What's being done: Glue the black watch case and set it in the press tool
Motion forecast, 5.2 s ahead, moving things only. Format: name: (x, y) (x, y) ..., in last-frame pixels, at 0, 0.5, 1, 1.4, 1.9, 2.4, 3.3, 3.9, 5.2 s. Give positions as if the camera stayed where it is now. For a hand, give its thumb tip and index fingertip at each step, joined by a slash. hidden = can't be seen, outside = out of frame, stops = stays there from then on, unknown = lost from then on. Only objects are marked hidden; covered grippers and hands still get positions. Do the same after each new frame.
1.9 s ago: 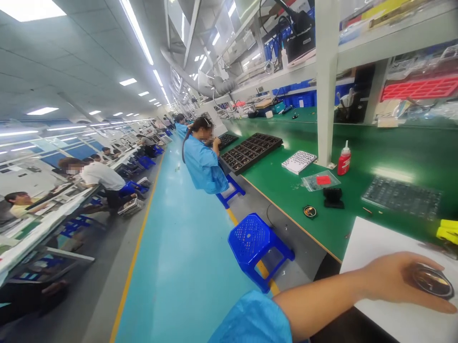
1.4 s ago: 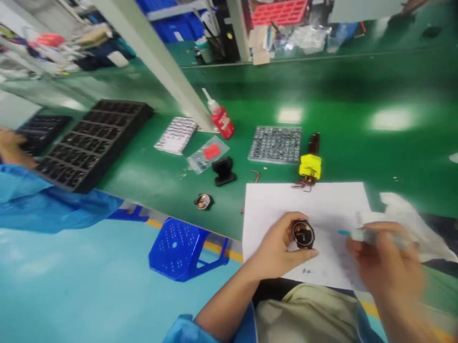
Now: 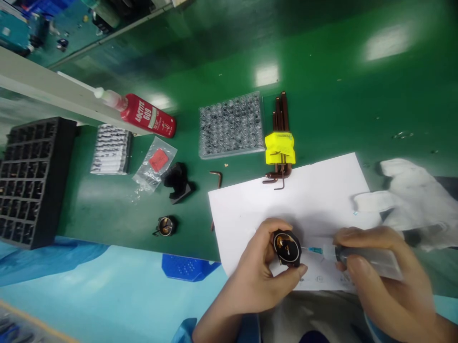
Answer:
glue syringe with blue tip: (354, 257) (354, 258) (354, 260) (354, 259) (354, 261) (353, 262) (354, 264) (353, 263) (340, 153)
left hand: (301, 270)/(291, 232) (301, 270)/(290, 231) (301, 271)/(290, 232) (301, 271)/(290, 233) (302, 272)/(292, 233) (303, 274)/(293, 234) (305, 279)/(293, 233) (303, 279)/(293, 233) (291, 265)/(293, 235)
right hand: (345, 256)/(342, 248) (342, 258)/(340, 249) (344, 258)/(339, 247) (347, 259)/(343, 249) (342, 263)/(340, 250) (342, 264)/(341, 252) (348, 264)/(343, 256) (347, 264)/(341, 255) (327, 166)/(332, 149)

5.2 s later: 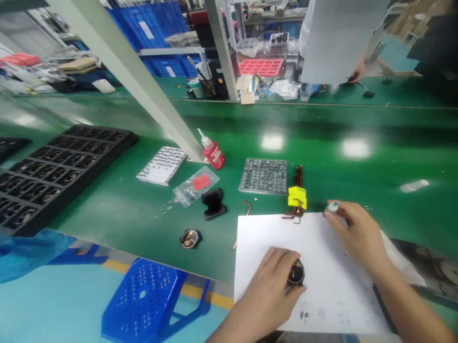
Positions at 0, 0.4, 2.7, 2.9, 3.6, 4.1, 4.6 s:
black watch case: (296, 273) (296, 271) hidden hidden (291, 276) (292, 260) (290, 260)

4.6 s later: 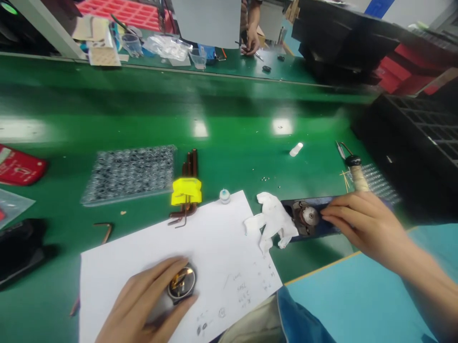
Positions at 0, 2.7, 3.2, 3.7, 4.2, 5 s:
black watch case: (182, 283) hidden hidden (241, 303) (261, 304) (298, 221)

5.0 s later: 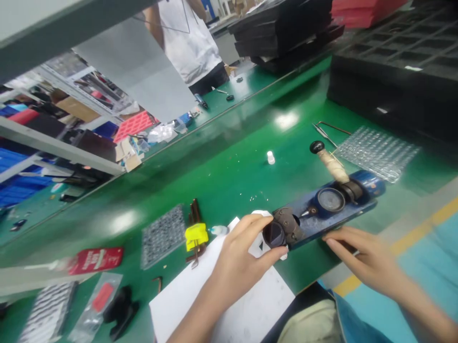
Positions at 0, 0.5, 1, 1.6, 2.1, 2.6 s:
black watch case: (274, 235) (283, 225) stops
left hand: (280, 246)/(274, 220) (289, 236)/(282, 213) (290, 234)/(286, 210) (292, 235)/(285, 210) (292, 236)/(285, 210) (288, 234)/(280, 210)
right hand: (328, 240)/(323, 244) (328, 239)/(322, 241) (327, 239)/(321, 240) (331, 239)/(324, 239) (332, 239)/(323, 238) (367, 167)/(342, 172)

